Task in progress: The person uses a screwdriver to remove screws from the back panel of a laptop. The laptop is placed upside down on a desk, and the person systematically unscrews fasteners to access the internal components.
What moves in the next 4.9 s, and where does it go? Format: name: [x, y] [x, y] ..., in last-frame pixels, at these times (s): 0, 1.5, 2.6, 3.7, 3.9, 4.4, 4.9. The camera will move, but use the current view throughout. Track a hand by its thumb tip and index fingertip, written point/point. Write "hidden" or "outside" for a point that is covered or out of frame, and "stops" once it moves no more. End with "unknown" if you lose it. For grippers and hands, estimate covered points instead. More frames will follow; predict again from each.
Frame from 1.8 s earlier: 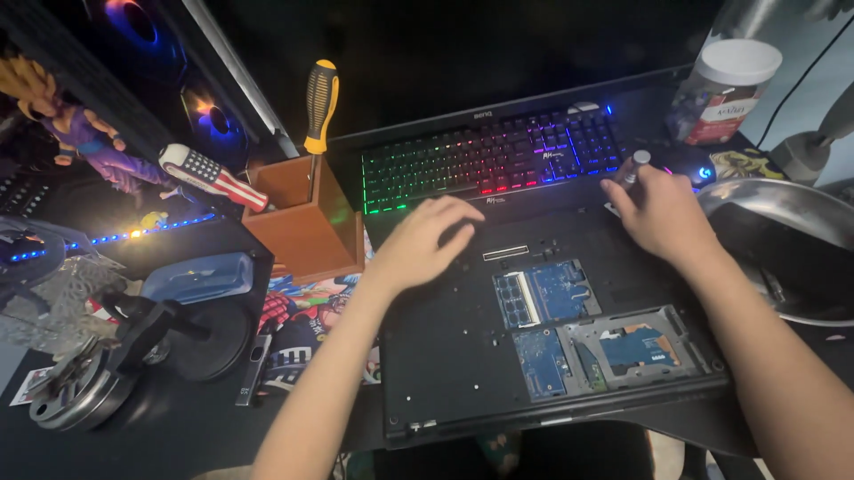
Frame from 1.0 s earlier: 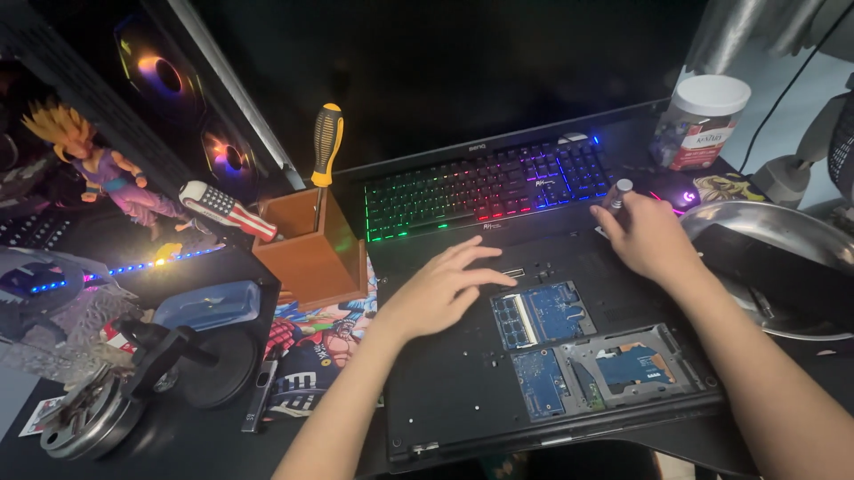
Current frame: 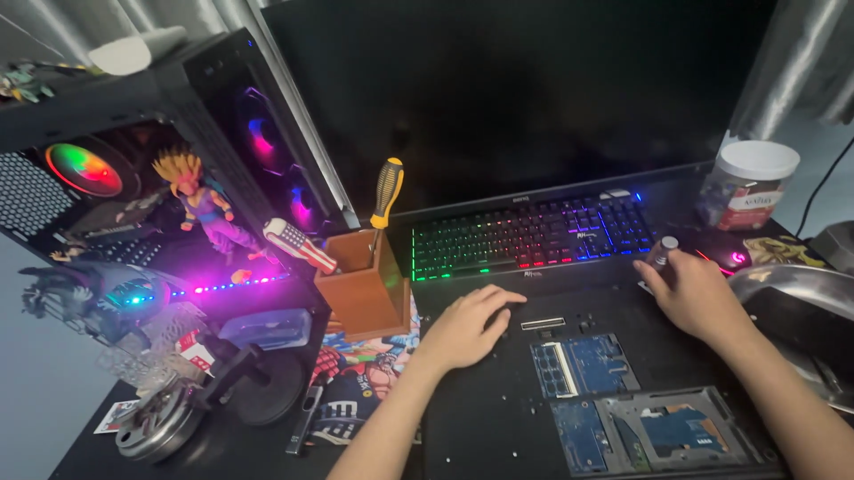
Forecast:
silver precision screwdriver: [658, 257] [657, 259] [654, 262] [659, 251] [603, 278] [574, 300] [566, 307]
right hand: [638, 269]/[669, 286] [638, 268]/[666, 288] [636, 270]/[661, 284] [624, 252]/[629, 275] [580, 286]/[577, 290] [558, 319]/[553, 319] [552, 326]/[549, 329]

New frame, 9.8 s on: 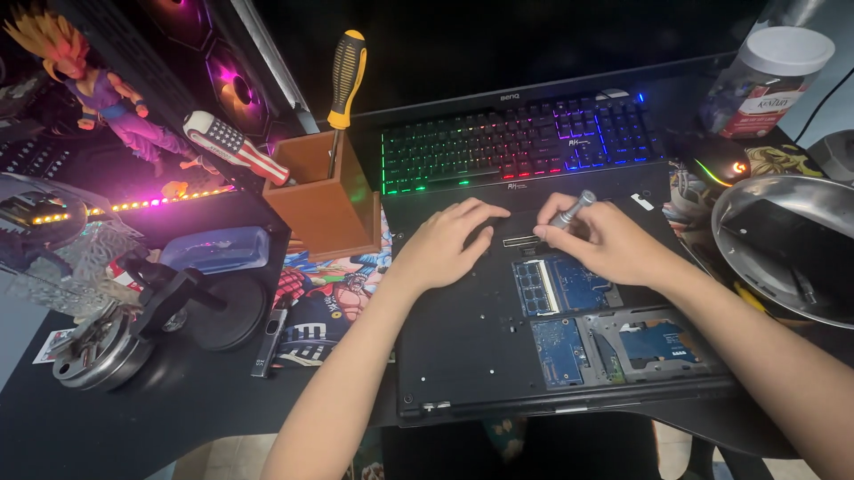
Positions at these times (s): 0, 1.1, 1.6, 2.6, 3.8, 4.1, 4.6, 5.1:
left hand: [489, 229]/[508, 213] [490, 230]/[508, 214] [507, 247]/[531, 244] stops

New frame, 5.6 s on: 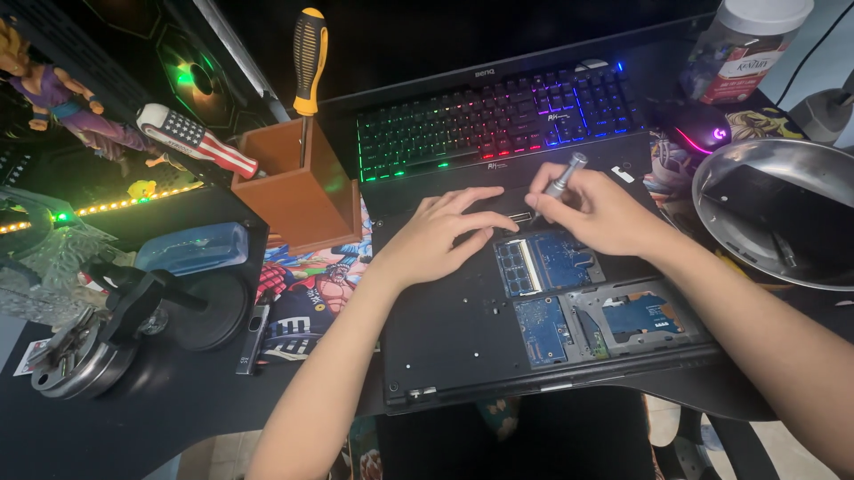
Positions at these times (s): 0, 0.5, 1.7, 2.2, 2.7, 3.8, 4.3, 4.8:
left hand: [488, 234]/[515, 230] [488, 234]/[516, 229] [496, 247]/[503, 240] stops
right hand: [537, 208]/[535, 216] [537, 206]/[534, 214] [538, 202]/[539, 209] [544, 197]/[550, 209] [536, 208]/[543, 219] [543, 196]/[551, 210] [537, 199]/[540, 207] [530, 217]/[527, 216]

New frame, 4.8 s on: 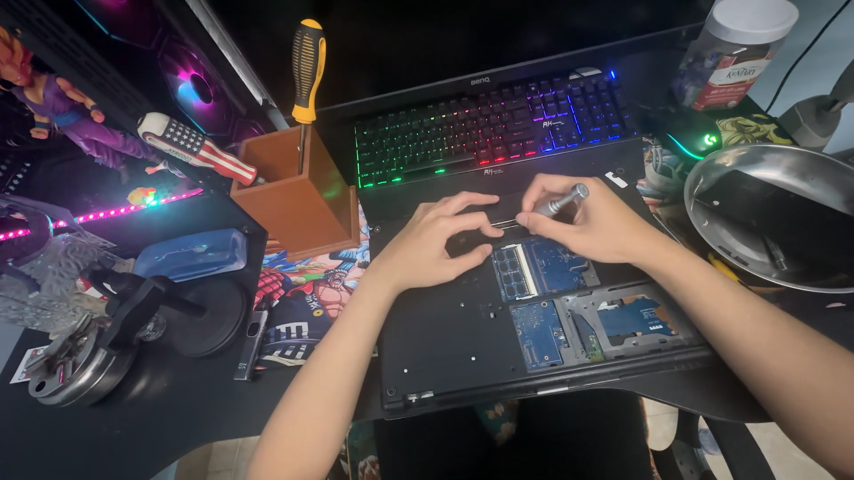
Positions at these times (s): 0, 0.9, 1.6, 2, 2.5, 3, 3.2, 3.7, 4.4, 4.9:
right hand: [525, 221]/[522, 220] [523, 225]/[517, 227] [521, 227]/[514, 228] [520, 228]/[514, 230] [519, 224]/[513, 225] [519, 228]/[512, 230] [519, 228]/[512, 230] [520, 227]/[512, 229] [518, 230]/[510, 232] [522, 223]/[514, 226]

